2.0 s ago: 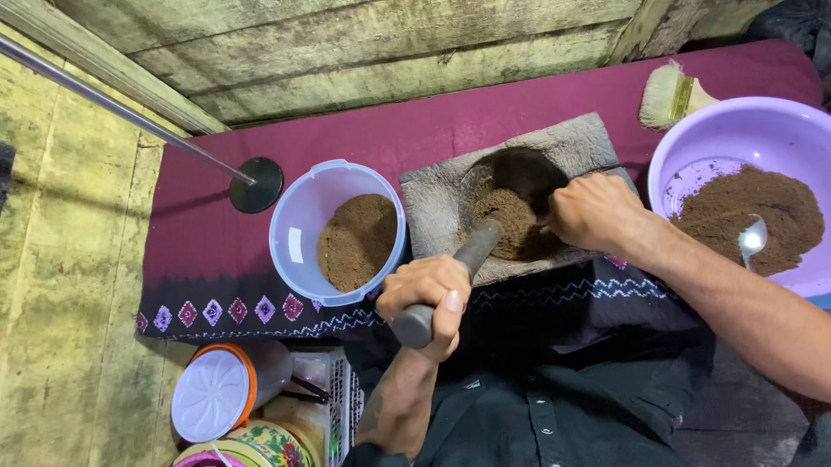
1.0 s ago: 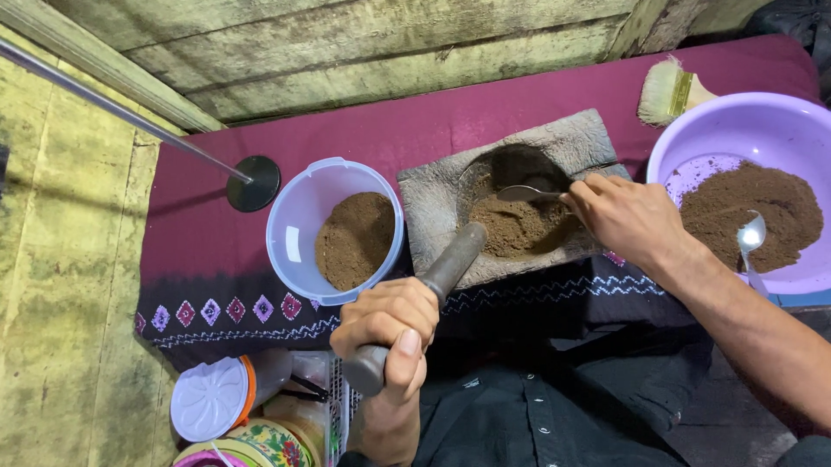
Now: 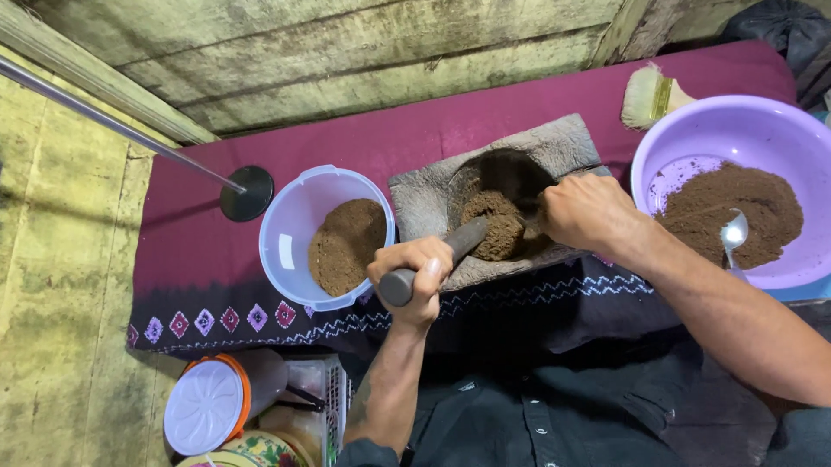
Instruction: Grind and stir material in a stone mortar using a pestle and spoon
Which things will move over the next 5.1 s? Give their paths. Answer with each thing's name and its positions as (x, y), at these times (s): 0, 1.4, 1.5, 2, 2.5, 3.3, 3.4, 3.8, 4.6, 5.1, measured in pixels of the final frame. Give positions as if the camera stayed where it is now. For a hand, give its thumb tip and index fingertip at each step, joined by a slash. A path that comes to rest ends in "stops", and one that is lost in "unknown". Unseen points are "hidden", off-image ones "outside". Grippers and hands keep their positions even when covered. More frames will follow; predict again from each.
dark gray pestle: (444, 254) (460, 243) (458, 244) (437, 274) (421, 279) (419, 282) (418, 281) (445, 246) (434, 269) (431, 271)
metal spoon: (535, 224) (542, 196) (540, 187) (532, 223) (499, 197) (526, 210) (527, 201) (537, 192) (529, 218) (510, 189)
left hand: (443, 257)/(433, 289) (462, 246)/(455, 272) (460, 250)/(453, 277) (439, 284)/(433, 315) (417, 295)/(415, 326) (417, 302)/(415, 331) (420, 307)/(415, 334) (450, 247)/(442, 273) (442, 277)/(436, 307) (431, 292)/(427, 323)
right hand: (552, 220)/(567, 223) (568, 195)/(592, 204) (563, 191)/(584, 194) (539, 220)/(563, 220) (532, 179)/(513, 175) (548, 215)/(559, 213) (564, 205)/(562, 201) (560, 195)/(585, 203) (545, 214)/(566, 224) (545, 180)/(538, 180)

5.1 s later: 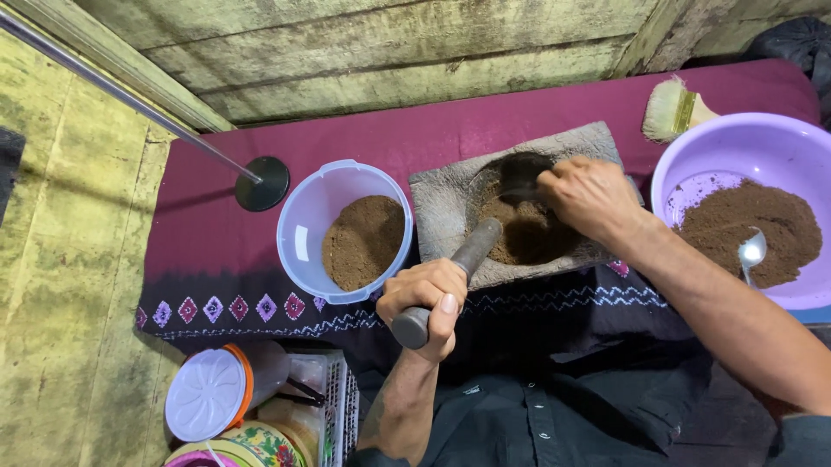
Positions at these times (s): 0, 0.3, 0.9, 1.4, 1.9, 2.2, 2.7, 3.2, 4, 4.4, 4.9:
dark gray pestle: (456, 270) (449, 270) (445, 272) (435, 274) (473, 240) (453, 241) (430, 263) (446, 267) stops
metal spoon: (528, 193) (538, 202) (546, 225) (542, 206) (550, 200) (554, 242) (535, 222) (575, 203) (537, 207) (545, 224) (527, 194)
left hand: (457, 291)/(448, 321) (444, 291)/(440, 317) (440, 288)/(437, 316) (422, 304)/(423, 329) (480, 240)/(472, 267) (439, 239)/(438, 261) (403, 278)/(408, 306) (433, 285)/(430, 310) (432, 267)/(429, 301) (434, 272)/(431, 308) (430, 275)/(429, 308)
right hand: (564, 186)/(557, 186) (580, 194)/(555, 181) (547, 232)/(572, 226) (572, 210)/(572, 210) (573, 205)/(594, 210) (576, 247)/(603, 249) (560, 225)/(567, 229) (616, 205)/(616, 215) (576, 200)/(565, 190) (556, 222)/(577, 226) (559, 192)/(558, 187)

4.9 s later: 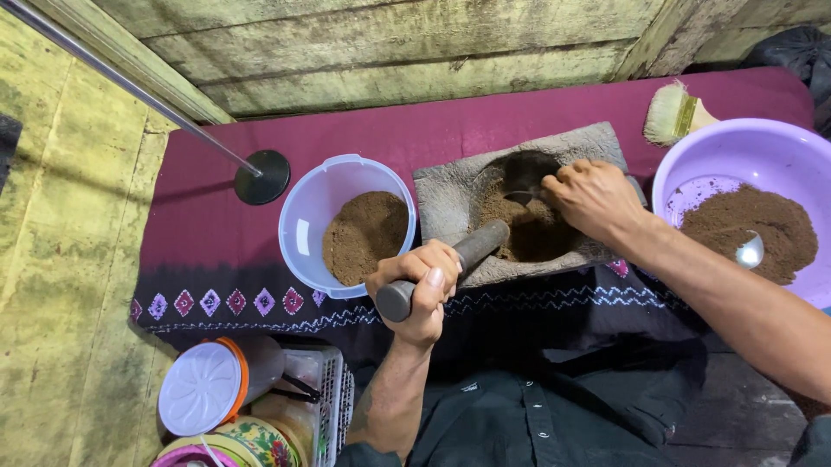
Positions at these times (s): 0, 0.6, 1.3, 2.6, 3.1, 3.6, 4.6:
dark gray pestle: (453, 262) (444, 266) (468, 261) (455, 269) (455, 263) (486, 246) (460, 263)
metal spoon: (532, 193) (547, 220) (555, 200) (557, 209) (554, 197) (568, 187) (564, 185)
left hand: (442, 268)/(438, 301) (441, 271)/(435, 304) (465, 268)/(452, 305) (450, 288)/(441, 317) (453, 280)/(436, 309) (490, 239)/(476, 273) (463, 268)/(449, 305)
right hand: (565, 192)/(563, 188) (555, 221)/(578, 222) (586, 204)/(598, 208) (581, 203)/(586, 208) (576, 201)/(594, 201) (595, 197)/(610, 205) (592, 198)/(607, 203)

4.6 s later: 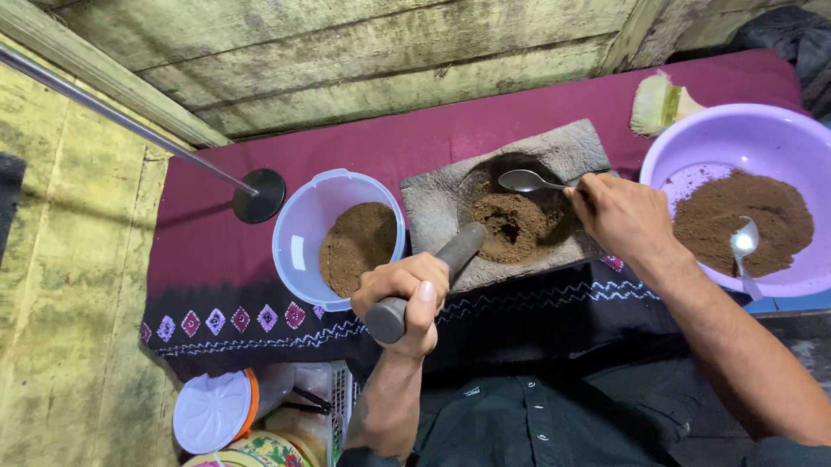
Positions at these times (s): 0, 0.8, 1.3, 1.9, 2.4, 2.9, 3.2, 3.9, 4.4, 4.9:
dark gray pestle: (435, 272) (464, 268) (472, 262) (441, 278) (436, 281) (430, 273) (456, 246) (459, 249) (488, 253) (432, 273)
metal spoon: (547, 185) (544, 184) (557, 186) (534, 202) (526, 214) (539, 208) (540, 203) (540, 203) (539, 199) (511, 198)
left hand: (437, 278)/(428, 314) (471, 276)/(457, 304) (484, 262)/(470, 295) (440, 290)/(432, 323) (437, 296)/(430, 326) (415, 292)/(412, 320) (449, 237)/(445, 272) (446, 235)/(444, 269) (505, 248)/(499, 275) (422, 278)/(425, 314)
right hand: (574, 196)/(590, 200) (578, 192)/(587, 198) (587, 199)/(590, 199) (558, 213)/(563, 214) (564, 215)/(558, 209) (565, 215)/(580, 218) (564, 211)/(579, 214) (564, 213)/(579, 213) (566, 208)/(578, 212) (545, 199)/(537, 192)

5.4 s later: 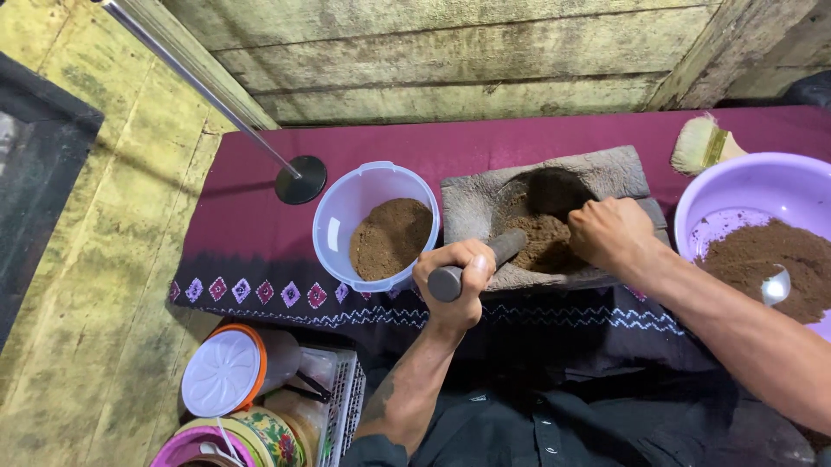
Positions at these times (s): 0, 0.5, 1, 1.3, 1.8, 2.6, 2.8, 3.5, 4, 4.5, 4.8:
dark gray pestle: (484, 259) (484, 257) (472, 260) (462, 263) (473, 260) (474, 261) (475, 261) (473, 261) (470, 256) (478, 256) (516, 241)
metal spoon: (569, 226) (559, 202) (566, 230) (570, 222) (554, 255) (557, 239) (548, 211) (557, 219) (584, 199) (581, 210) (576, 215)
left hand: (488, 252)/(478, 288) (481, 259)/(474, 295) (471, 261)/(465, 298) (460, 261)/(457, 297) (466, 262)/(463, 295) (454, 270)/(455, 299) (455, 271)/(455, 300) (455, 270)/(456, 300) (450, 266)/(448, 295) (470, 263)/(464, 295) (537, 238)/(522, 263)
right hand: (580, 234)/(595, 243) (596, 207)/(586, 198) (591, 223)/(595, 235) (578, 236)/(594, 235) (573, 237)/(589, 252) (575, 234)/(585, 244) (573, 222)/(587, 236) (584, 215)/(606, 217) (611, 196)/(620, 197) (619, 215)/(610, 209) (609, 220)/(608, 218)

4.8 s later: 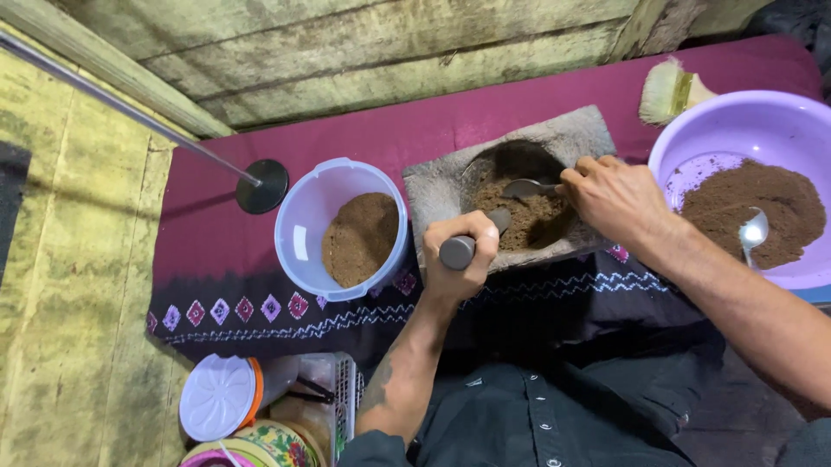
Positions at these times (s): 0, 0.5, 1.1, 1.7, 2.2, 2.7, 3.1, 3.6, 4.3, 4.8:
dark gray pestle: (479, 233) (457, 266) (465, 253) (467, 237) (451, 265) (435, 263) (433, 264) (430, 263) (454, 252) (474, 238)
metal spoon: (545, 188) (542, 184) (544, 184) (551, 173) (547, 167) (540, 200) (534, 232) (546, 185) stops
left hand: (501, 228)/(489, 256) (455, 282)/(447, 312) (475, 245)/(463, 283) (482, 227)/(465, 262) (450, 272)/(447, 307) (425, 276)/(423, 309) (423, 279)/(420, 313) (425, 277)/(422, 310) (457, 255)/(445, 291) (468, 234)/(464, 258)
right hand: (579, 189)/(578, 187) (563, 187)/(576, 190) (565, 189)/(578, 191) (584, 177)/(585, 180) (604, 160)/(578, 156) (555, 197)/(574, 204) (537, 212)/(562, 223) (590, 194)/(584, 187) (573, 188)/(590, 194) (566, 184)/(598, 193)

